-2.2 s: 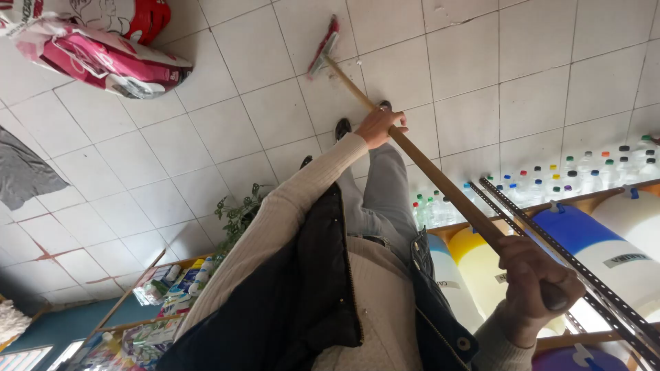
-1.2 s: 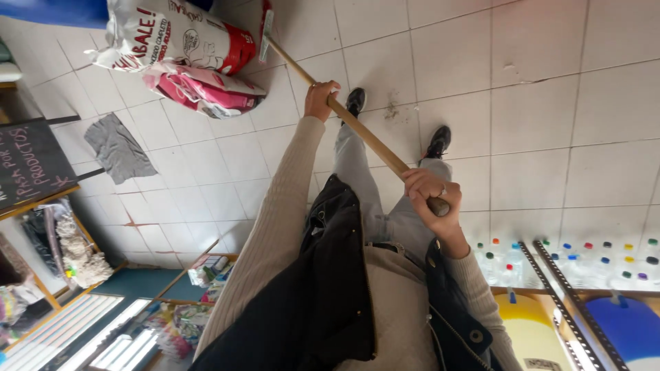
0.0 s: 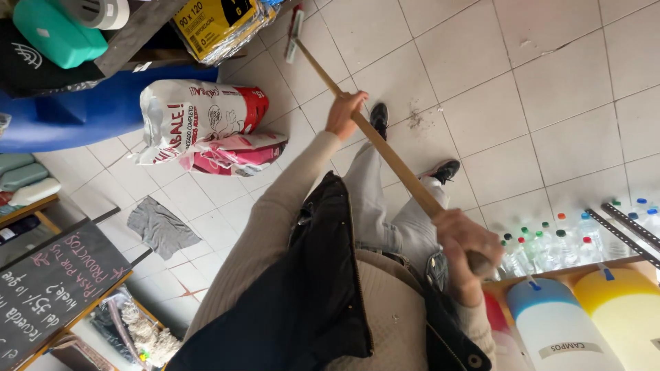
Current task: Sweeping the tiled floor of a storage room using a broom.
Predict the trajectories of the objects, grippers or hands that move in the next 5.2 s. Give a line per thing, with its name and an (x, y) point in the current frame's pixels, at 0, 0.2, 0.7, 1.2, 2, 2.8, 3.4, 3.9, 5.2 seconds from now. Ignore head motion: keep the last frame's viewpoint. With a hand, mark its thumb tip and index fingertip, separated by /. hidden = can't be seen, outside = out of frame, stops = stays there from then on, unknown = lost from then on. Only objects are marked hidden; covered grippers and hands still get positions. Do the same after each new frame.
wooden-handled broom with red bristles: (366, 128) (351, 116) (368, 148) (432, 188) (399, 172) outside (573, 193) outside outside
left hand: (364, 101)/(368, 100) (351, 96)/(357, 97) (363, 120)/(365, 120) (418, 163)/(423, 163) (377, 152)/(385, 150) (653, 171)/outside (504, 174)/(513, 164) (657, 110)/outside outside
right hand: (448, 240)/(450, 249) (404, 204)/(406, 215) (435, 271)/(439, 283) (485, 322)/(487, 337) (470, 269)/(480, 276) outside outside outside unknown

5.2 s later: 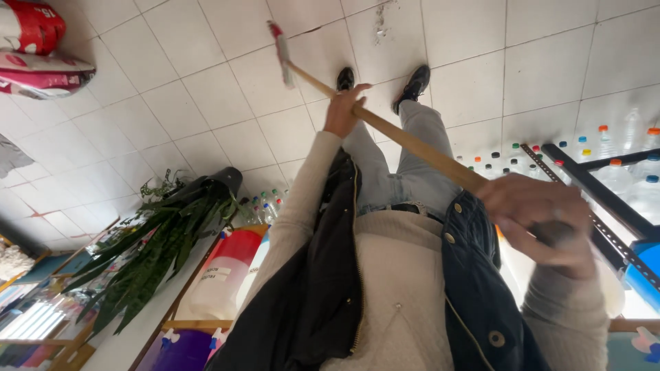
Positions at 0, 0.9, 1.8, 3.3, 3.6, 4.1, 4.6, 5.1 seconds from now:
wooden-handled broom with red bristles: (387, 128) (353, 125) (170, 31) (188, 34) (323, 75) (230, 85) (209, 134) (411, 87)
left hand: (365, 98)/(370, 88) (377, 90)/(385, 86) (198, 18)/(177, 7) (213, 7)/(190, 0) (354, 46)/(345, 48) (242, 62)/(237, 67) (231, 115)/(224, 119) (423, 57)/(414, 65)
right hand: (500, 222)/(513, 226) (363, 233)/(363, 249) (180, 55)/(185, 59) (192, 64)/(200, 74) (339, 155)/(357, 184) (259, 121)/(271, 133) (224, 149)/(231, 151) (511, 130)/(535, 162)

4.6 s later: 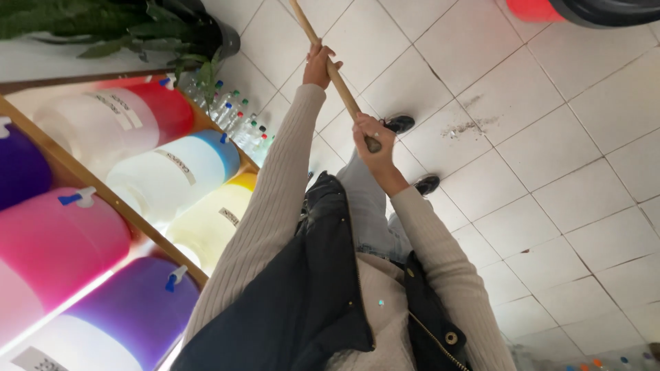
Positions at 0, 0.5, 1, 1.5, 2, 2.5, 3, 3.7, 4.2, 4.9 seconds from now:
wooden-handled broom with red bristles: (330, 68) (481, 252) (437, 208) (469, 195) (493, 246) (506, 271) (429, 199) (351, 186) (459, 268) (500, 270)
left hand: (341, 62)/(333, 56) (477, 219)/(465, 212) (430, 162)/(418, 158) (472, 171)/(466, 164) (498, 213)/(478, 203) (497, 228)/(495, 229) (426, 166)/(417, 163) (358, 159)/(349, 159) (460, 243)/(442, 239) (478, 228)/(469, 225)
right hand: (356, 126)/(358, 136) outside (501, 368)/(502, 370) (508, 304)/(500, 314) outside outside (506, 327)/(497, 331) (401, 254)/(399, 256) outside outside

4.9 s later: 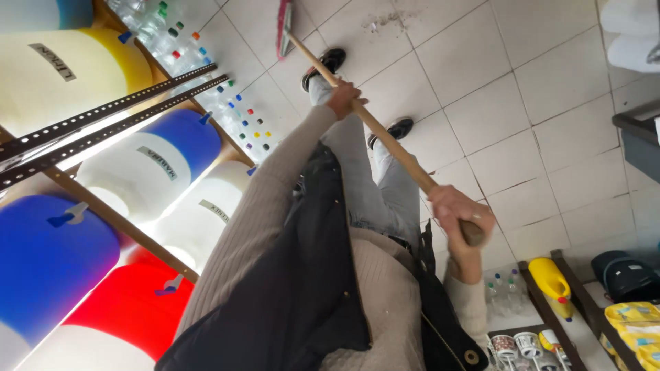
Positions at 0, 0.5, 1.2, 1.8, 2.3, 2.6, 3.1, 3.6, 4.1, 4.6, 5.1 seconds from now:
wooden-handled broom with red bristles: (369, 120) (505, 213) (351, 146) (483, 225) (443, 114) (461, 202) (518, 152) (460, 233) (453, 219) (484, 237) (557, 348)
left hand: (368, 100)/(361, 99) (490, 188)/(479, 185) (338, 122)/(327, 118) (455, 188)/(467, 193) (419, 80)/(438, 72) (446, 167)/(447, 170) (498, 128)/(520, 118) (429, 202)/(437, 207) (436, 182)/(434, 174) (452, 186)/(456, 190) (525, 284)/(530, 291)
right hand: (443, 205)/(444, 215) outside (413, 229)/(421, 239) outside (478, 241)/(464, 246) (500, 341)/(481, 343) (508, 263)/(503, 259) (441, 351)/(425, 347) (440, 334)/(436, 331) (516, 336)/(514, 340) outside

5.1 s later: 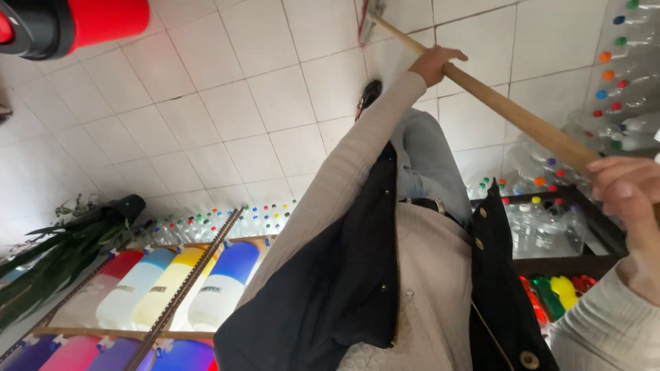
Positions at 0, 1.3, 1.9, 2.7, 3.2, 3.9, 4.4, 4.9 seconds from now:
wooden-handled broom with red bristles: (485, 94) (404, 35) (289, 128) outside (294, 154) (291, 185) (350, 126) (377, 53)
left hand: (446, 69)/(462, 65) (391, 45)/(387, 39) (300, 112)/(294, 115) outside (290, 132)/(291, 134) (298, 170)/(291, 170) (362, 115)/(356, 117) (362, 81)/(358, 85)
right hand: (609, 189)/(603, 220) outside (309, 119)/(310, 121) outside (355, 164)/(338, 144) (318, 184)/(311, 176) (415, 84)/(404, 68) unknown

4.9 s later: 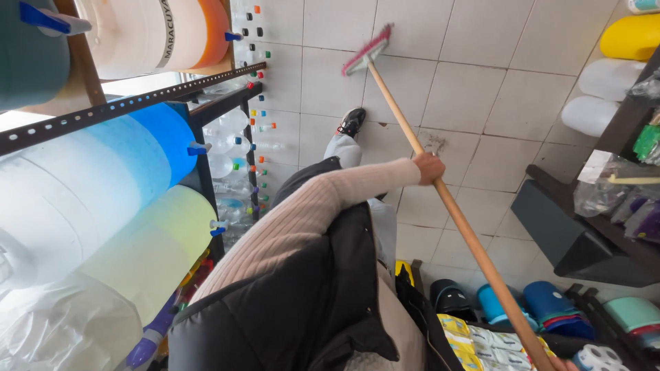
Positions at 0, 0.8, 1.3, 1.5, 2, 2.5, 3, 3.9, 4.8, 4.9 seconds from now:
wooden-handled broom with red bristles: (450, 204) (392, 183) (442, 279) (429, 275) (461, 306) (487, 285) (501, 293) (501, 294) (491, 297) (478, 306)
left hand: (429, 178)/(427, 173) (378, 155)/(379, 153) (432, 245)/(429, 242) (411, 233)/(408, 228) (441, 246)/(456, 245) (472, 227)/(492, 229) (483, 257)/(481, 248) (485, 250)/(482, 244) (464, 253)/(467, 255) (458, 259)/(459, 259)

